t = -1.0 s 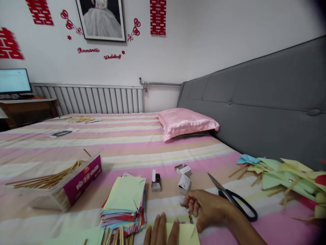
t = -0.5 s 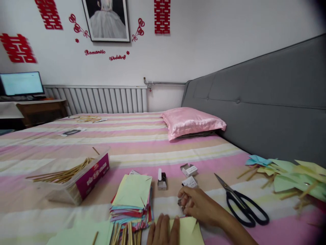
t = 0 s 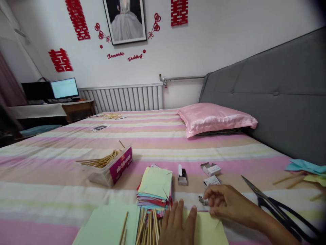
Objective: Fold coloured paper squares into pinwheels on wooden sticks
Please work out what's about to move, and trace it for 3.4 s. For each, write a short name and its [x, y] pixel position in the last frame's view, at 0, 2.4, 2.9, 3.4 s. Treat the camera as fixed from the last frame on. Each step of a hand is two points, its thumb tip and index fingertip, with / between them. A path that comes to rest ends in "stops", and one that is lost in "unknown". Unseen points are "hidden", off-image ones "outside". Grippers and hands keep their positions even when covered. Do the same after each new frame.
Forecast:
yellow paper square: [206, 230] [202, 214] [205, 224] [211, 224]
right hand: [214, 213]/[205, 203] [212, 213]/[203, 200] [217, 211]/[208, 209] [221, 191]/[218, 190]

